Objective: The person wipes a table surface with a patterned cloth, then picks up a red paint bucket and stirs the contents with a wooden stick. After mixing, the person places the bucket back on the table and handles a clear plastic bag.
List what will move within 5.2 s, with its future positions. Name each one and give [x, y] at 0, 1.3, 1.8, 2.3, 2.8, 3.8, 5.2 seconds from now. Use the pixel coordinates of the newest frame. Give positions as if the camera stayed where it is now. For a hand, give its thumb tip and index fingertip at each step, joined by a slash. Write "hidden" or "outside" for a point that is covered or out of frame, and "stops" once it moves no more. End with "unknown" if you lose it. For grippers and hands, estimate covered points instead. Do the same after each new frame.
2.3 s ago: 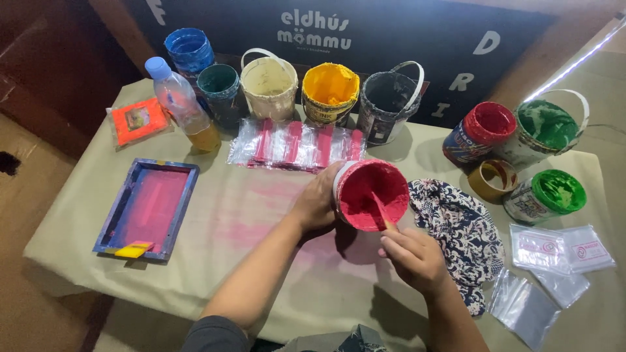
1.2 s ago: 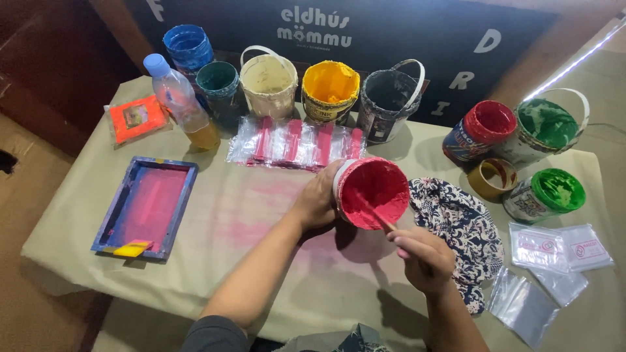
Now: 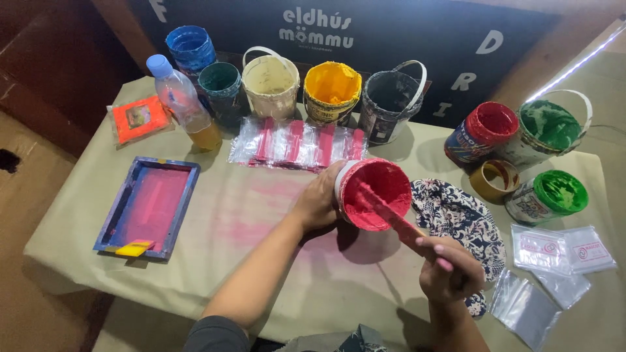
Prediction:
white bucket of red paint: [374, 195] [370, 193] [375, 187] [419, 159] [447, 150] [434, 150] [439, 154]
wooden stirring stick: [396, 221] [386, 212] [406, 199] [488, 137] stops
left hand: [352, 210]/[345, 164] [347, 210]/[342, 165] [367, 218]/[355, 158] [387, 192]/[390, 138] [438, 187]/[413, 135] [413, 186]/[401, 149] [418, 204]/[432, 202]
right hand: [446, 261]/[444, 252] [403, 230]/[404, 215] [507, 194]/[479, 173] [423, 187]/[431, 169] [445, 197]/[462, 165] [435, 198]/[436, 191] [475, 254]/[469, 236]

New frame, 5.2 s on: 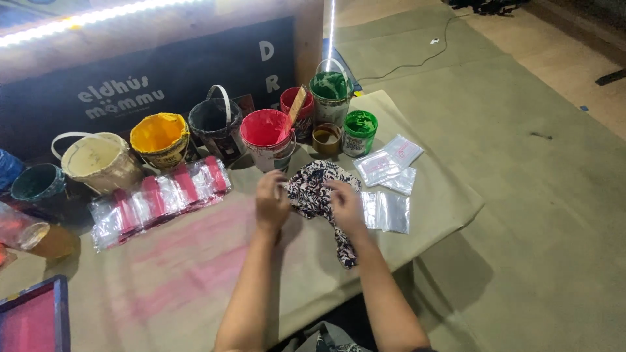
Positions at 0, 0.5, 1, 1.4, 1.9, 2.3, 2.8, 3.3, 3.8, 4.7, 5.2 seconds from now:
stack of clear plastic bags: [385, 211] [387, 210] [336, 175] [336, 179] [333, 178] [330, 179] [327, 180] [344, 182] [336, 182] [322, 183] [320, 179]
left hand: [280, 186]/[286, 178] [350, 192]/[352, 180] [340, 183]/[333, 168] [335, 186]/[332, 174] [336, 184]/[329, 172] [330, 182]/[321, 165] [329, 180]/[320, 171] [323, 186]/[328, 184] [322, 185]/[329, 177] [319, 176]/[320, 179] [309, 176]/[314, 186]
right hand: [333, 195]/[321, 186] [372, 205]/[374, 199] [335, 172]/[338, 170] [340, 177]/[341, 171] [341, 182]/[341, 177] [337, 179]/[335, 175] [331, 184]/[327, 174] [365, 169]/[365, 166] [351, 172]/[349, 170] [327, 197]/[321, 166] [342, 181]/[335, 159]

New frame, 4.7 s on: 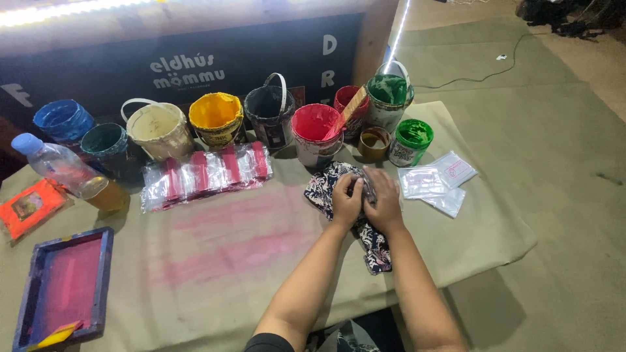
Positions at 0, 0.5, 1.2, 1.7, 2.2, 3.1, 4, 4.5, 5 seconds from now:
stack of clear plastic bags: [367, 186] [367, 182] [382, 177] [383, 178] [386, 180] [393, 188] stops
single clear plastic bag: hidden [352, 178] [318, 201] [276, 224] [269, 227] [265, 225] [258, 220] [255, 222] [253, 222]
left hand: [360, 178]/[361, 181] [353, 176]/[355, 187] [276, 197]/[278, 205] [211, 237]/[215, 236] [202, 241]/[197, 227] [216, 238]/[215, 229] [204, 240]/[203, 233] [202, 241]/[196, 228] [194, 249]/[191, 225]
right hand: [364, 201]/[365, 169] [382, 188]/[379, 163] [385, 185]/[386, 168] [383, 189]/[388, 167] [397, 183]/[393, 170] [296, 193]/[286, 189] [302, 200]/[308, 194] [307, 203]/[304, 192] [304, 205]/[301, 194]

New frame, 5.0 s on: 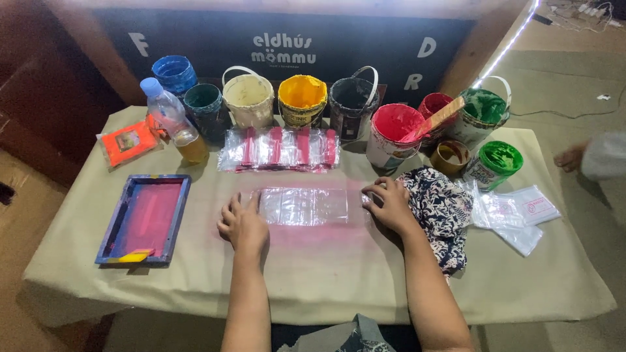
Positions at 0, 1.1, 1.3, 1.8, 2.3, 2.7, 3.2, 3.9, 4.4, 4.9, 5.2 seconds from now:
single clear plastic bag: [312, 206] [311, 206] [310, 204] [311, 203] [312, 203] [312, 203] [313, 203] [281, 190] stops
blue screen printing frame: [146, 219] [146, 219] [146, 219] [146, 219] [146, 219] [146, 219] [146, 219] [146, 219] [160, 219] [183, 218] [277, 204]
left hand: [256, 216]/[257, 194] [248, 214]/[252, 196] [257, 206]/[251, 194] [260, 206]/[253, 191] [260, 209]/[253, 195] [260, 209]/[253, 193] [258, 210]/[256, 197] [230, 207]/[226, 197] [108, 217]/[101, 216] [138, 209]/[139, 216] [243, 195]/[239, 194]
right hand: [365, 203]/[364, 192] [362, 203]/[363, 192] [362, 202]/[362, 190] [364, 203]/[362, 187] [362, 207]/[364, 190] [363, 206]/[363, 190] [363, 206]/[363, 192] [355, 199]/[352, 190] [199, 251]/[195, 227] [206, 225]/[212, 196] [312, 196]/[315, 175]

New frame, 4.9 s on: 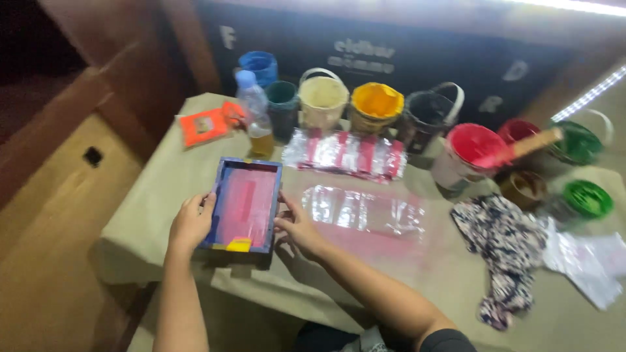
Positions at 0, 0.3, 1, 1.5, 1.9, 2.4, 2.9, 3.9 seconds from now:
blue screen printing frame: [244, 207] [332, 210] [421, 230] [416, 244] [417, 233] [419, 232] [414, 231] [410, 231]
left hand: [212, 192]/[209, 199] [308, 197]/[302, 195] [417, 206]/[406, 192] [394, 208]/[396, 202] [394, 207]/[395, 194] [395, 214]/[394, 198] [390, 213]/[388, 199] [388, 211]/[385, 195]
right hand: [270, 219]/[277, 192] [371, 210]/[376, 189] [465, 198]/[464, 190] [465, 202]/[462, 202] [463, 201]/[461, 192] [460, 201]/[461, 190] [456, 204]/[457, 191] [443, 213]/[449, 192]

